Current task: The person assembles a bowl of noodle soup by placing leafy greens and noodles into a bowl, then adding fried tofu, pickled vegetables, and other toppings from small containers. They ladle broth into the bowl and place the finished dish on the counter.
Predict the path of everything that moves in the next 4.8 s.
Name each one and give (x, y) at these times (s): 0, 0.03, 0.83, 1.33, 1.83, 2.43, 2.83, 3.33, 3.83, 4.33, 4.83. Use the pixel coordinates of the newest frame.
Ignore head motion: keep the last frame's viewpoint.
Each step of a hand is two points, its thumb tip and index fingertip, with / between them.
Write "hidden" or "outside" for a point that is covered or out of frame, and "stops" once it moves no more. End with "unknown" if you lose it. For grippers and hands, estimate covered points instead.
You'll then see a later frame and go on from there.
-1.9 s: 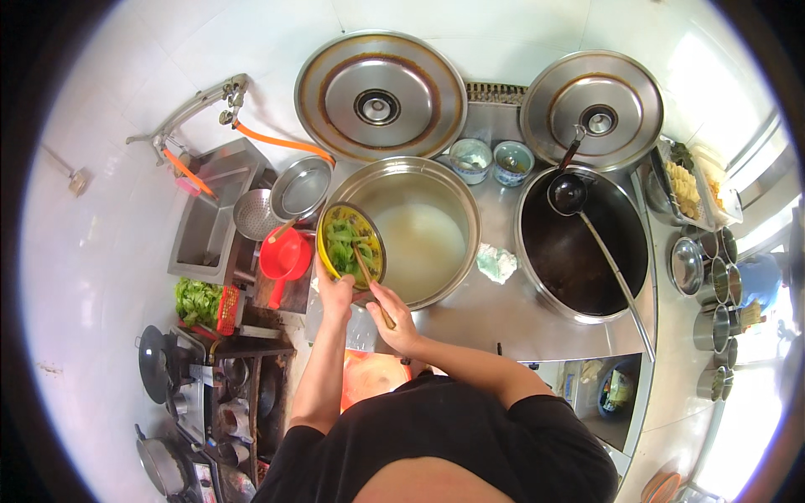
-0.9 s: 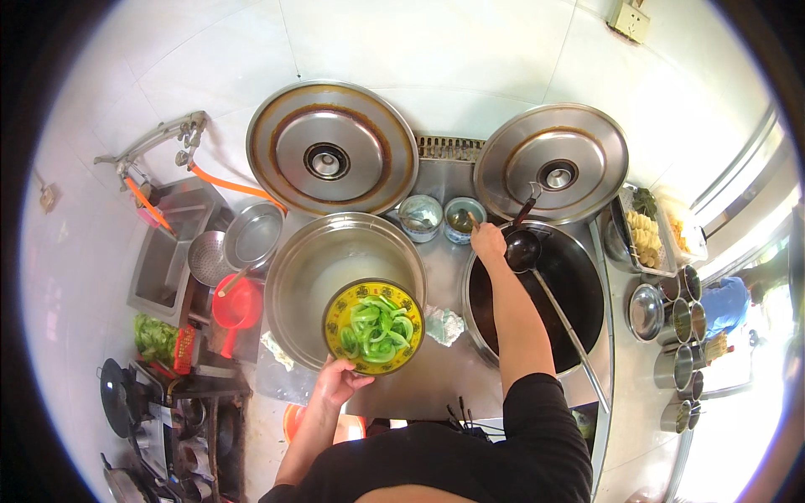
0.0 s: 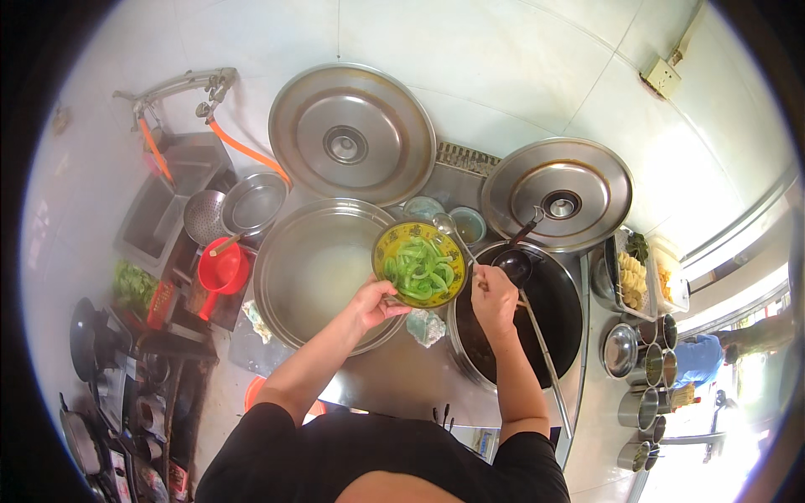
yellow patterned bowl: (420, 264) (420, 264) (382, 275) (400, 260) (404, 265) (310, 285) (279, 305) (244, 326) (254, 329) (257, 332) (259, 353)
long wooden chopsticks: (503, 294) (506, 295) (504, 288) (503, 284) (489, 259) (451, 246) (296, 384) (248, 397) (241, 391) (257, 368) (352, 280)
small metal spoon: (453, 235) (453, 237) (471, 236) (460, 237) (466, 234) stops
cooked leafy greens: (420, 269) (420, 269) (385, 280) (402, 263) (406, 268) (314, 284) (284, 311) (238, 337) (244, 331) (247, 335) (260, 351)
left hand: (394, 291)/(392, 269) (393, 292)/(391, 270) (358, 307)/(358, 285) (379, 291)/(376, 269) (377, 297)/(376, 272) (284, 338)/(283, 304) (254, 359)/(251, 327) (223, 381)/(218, 354) (231, 381)/(227, 353) (239, 379)/(237, 356) (249, 388)/(253, 374)
right hand: (478, 274)/(480, 273) (475, 277)/(477, 276) (479, 243)/(484, 248) (496, 254)/(493, 264) (480, 254)/(481, 250) (484, 251)/(469, 247) (310, 388)/(304, 386) (257, 411)/(252, 406) (253, 405)/(247, 400) (266, 377)/(261, 373) (356, 273)/(359, 275)

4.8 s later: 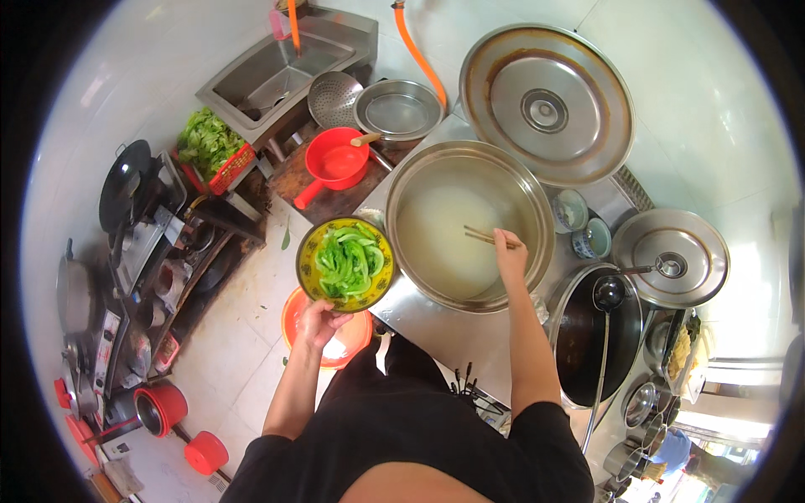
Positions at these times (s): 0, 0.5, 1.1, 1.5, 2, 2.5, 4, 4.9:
yellow patterned bowl: (346, 264) (342, 269) (337, 274) (337, 274) (337, 274) (337, 269) (454, 232) (411, 218)
long wooden chopsticks: (491, 236) (462, 236) (445, 235) (469, 261) (456, 218) (440, 218) (526, 254) (551, 240)
portion of white noodles: hidden hidden hidden hidden (436, 220) (415, 202) (457, 239) (416, 235)
cooked leafy greens: (348, 263) (347, 267) (342, 270) (342, 270) (342, 270) (342, 267) (468, 221) (426, 207)
left hand: (330, 302)/(337, 287) (320, 296)/(330, 291) (333, 344)/(329, 342) (336, 352)/(331, 348) (322, 322)/(329, 313) (329, 300)/(329, 288) (426, 260)/(425, 233) (383, 254)/(380, 224)
right hand: (499, 233)/(497, 234) (475, 221)/(473, 230) (434, 230)/(436, 230) (465, 265)/(463, 265) (455, 213)/(452, 210) (459, 221)/(458, 219) (564, 252)/(557, 243) (597, 286)/(584, 263)

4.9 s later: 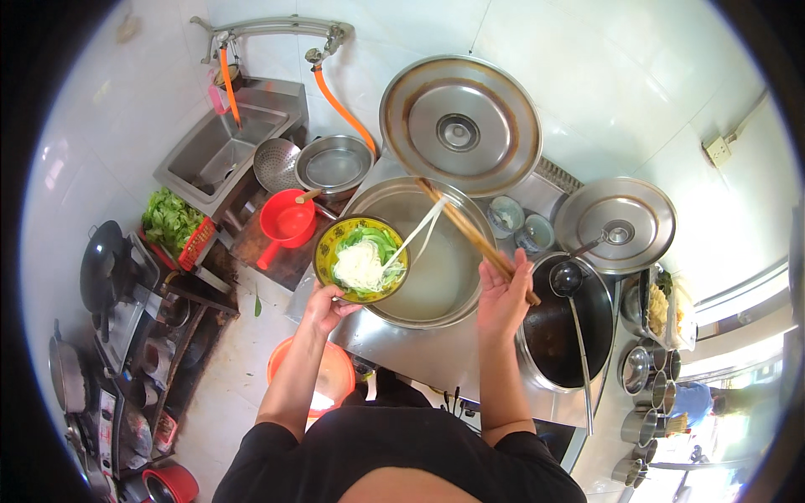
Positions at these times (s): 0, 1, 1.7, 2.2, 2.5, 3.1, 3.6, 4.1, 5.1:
yellow patterned bowl: (361, 258) (400, 275) (393, 264) (328, 290) (310, 320) (314, 319) (315, 316) (315, 313) (311, 303)
long wooden chopsticks: (478, 240) (686, 59) (459, 253) (450, 269) (439, 248) (447, 249) (425, 285) (409, 272) (405, 218)
portion of white noodles: (360, 265) (395, 288) (390, 272) (331, 296) (315, 322) (316, 322) (317, 320) (317, 317) (312, 310)
cooked leafy greens: (372, 245) (412, 268) (408, 252) (344, 273) (324, 304) (329, 306) (330, 303) (331, 299) (328, 289)
left hand: (341, 292)/(334, 268) (381, 300)/(372, 272) (368, 296)/(362, 269) (308, 333)/(312, 311) (295, 361)/(298, 345) (296, 358)/(297, 344) (296, 351)/(302, 345) (301, 353)/(301, 345) (294, 347)/(296, 339)
right hand: (530, 267)/(515, 251) (738, 67)/(695, 21) (476, 243)/(472, 243) (457, 261)/(458, 265) (432, 242)/(435, 246) (438, 245)/(438, 254) (426, 288)/(427, 287) (405, 265)/(404, 268) (443, 206)/(435, 199)

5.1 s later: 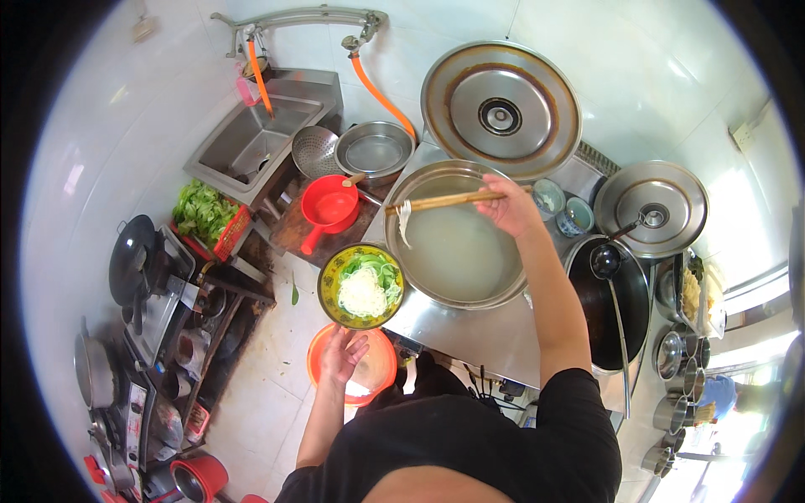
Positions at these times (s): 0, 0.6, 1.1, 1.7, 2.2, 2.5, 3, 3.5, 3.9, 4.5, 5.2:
yellow patterned bowl: (361, 285) (361, 285) (361, 285) (361, 285) (361, 285) (359, 287) (375, 299) (476, 342) (516, 342) (530, 339) (530, 339)
long wooden chopsticks: (455, 199) (461, 226) (463, 229) (491, 226) (435, 268) (448, 258) (433, 331) (559, 292) (546, 267) hidden hidden
portion of white noodles: (361, 292) (361, 292) (361, 292) (361, 292) (361, 292) (360, 294) (374, 306) (469, 348) (508, 346) (527, 343) (527, 343)
cooked leafy greens: (377, 272) (377, 272) (377, 272) (377, 272) (377, 272) (377, 272) (391, 286) (498, 337) (538, 332) (553, 318) (553, 318)
left hand: (341, 331)/(342, 323) (351, 373)/(350, 370) (361, 458)/(356, 457) (352, 369)/(348, 365) (335, 322)/(337, 315) (349, 323)/(339, 307) (363, 338)/(351, 312) (441, 364)/(442, 335) (488, 361)/(484, 337) (421, 389)/(422, 387) (369, 419)/(366, 415)
right hand: (493, 186)/(484, 180) (474, 224)/(473, 225) (458, 231)/(459, 233) (481, 222)/(485, 230) (433, 256)/(434, 263) (464, 243)/(460, 243) (435, 332)/(434, 323) (558, 305)/(558, 301) (545, 278)/(542, 274) (488, 131)/(491, 134) (486, 113)/(489, 119)

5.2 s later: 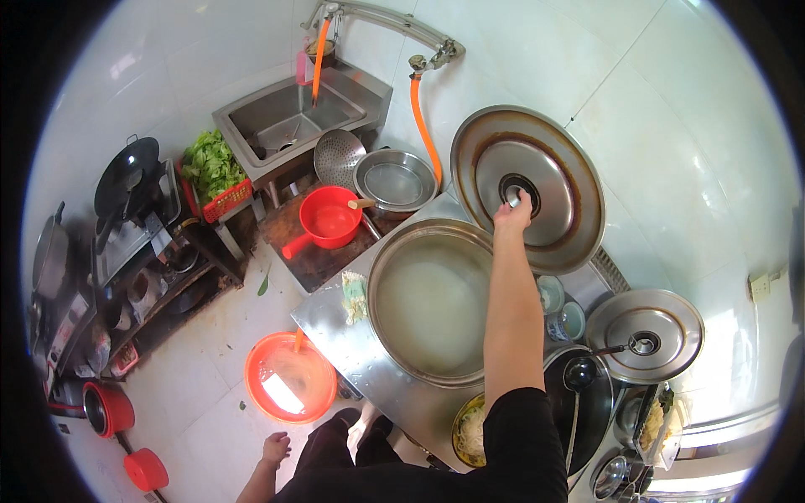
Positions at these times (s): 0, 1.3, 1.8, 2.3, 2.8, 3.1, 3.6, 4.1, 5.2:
yellow patterned bowl: (472, 431) (472, 431) (472, 431) (472, 431) (483, 421) (475, 411) (472, 411) (588, 450) (623, 477)
large steel pot lid with brown ring: (525, 191) (450, 297) (456, 299) stops
portion of white noodles: (474, 434) (474, 434) (474, 434) (474, 434) (472, 420) (466, 410) (464, 412) (579, 451) (614, 476)
cooked leafy greens: (511, 421) (511, 421) (511, 421) (511, 421) (518, 439) (510, 431) (507, 438) (611, 471) (643, 493)
left hand: (287, 441)/(286, 435) (273, 444)/(274, 439) (288, 432)/(289, 429) (355, 444)/(359, 438) (453, 432)/(450, 413) (447, 422)/(445, 404) (432, 423)/(442, 407) (555, 460)/(566, 440) (607, 478)/(609, 467)
right hand: (522, 189)/(522, 196) (447, 287)/(462, 275) (444, 309)/(457, 293) (377, 489)/(382, 478) outside outside outside outside outside

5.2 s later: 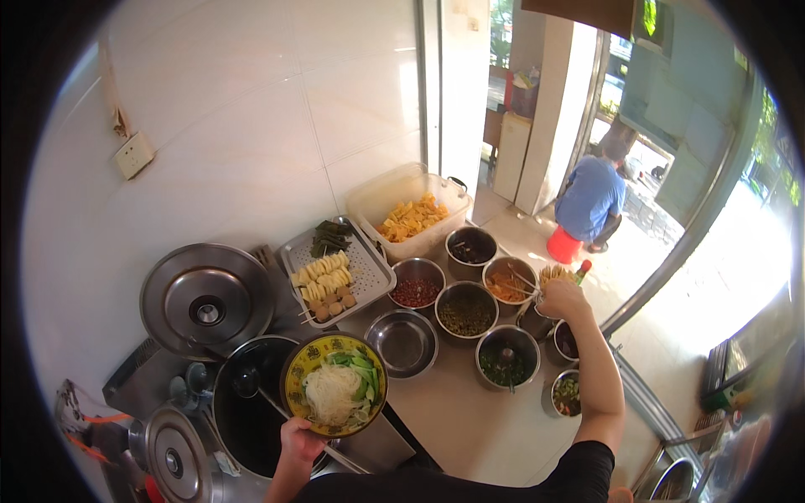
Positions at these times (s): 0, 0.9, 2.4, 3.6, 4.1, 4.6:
yellow patterned bowl: (335, 384) (318, 399) (370, 269) (367, 311) (373, 282) (364, 296)
metal tongs: (519, 284) (411, 229) (414, 207) (433, 217) (426, 231) (430, 216)
portion of white noodles: (332, 392) (316, 408) (368, 279) (357, 326) (368, 297) (356, 310)
cooked leafy greens: (356, 371) (339, 384) (395, 267) (403, 328) (407, 293) (398, 309)
portion of fried tofu pieces: hidden (397, 229) (396, 198) (375, 304) (379, 275) (371, 288)
left hand: (305, 422)/(320, 395) (298, 439)/(311, 412) (348, 288)/(360, 277) (334, 333)/(350, 313) (345, 306)/(359, 289) (335, 318)/(350, 300)
right hand: (541, 303)/(547, 298) (424, 230)/(427, 222) (448, 228)/(448, 224) (437, 230)/(438, 226) (445, 233)/(447, 228) (433, 238)/(435, 233)

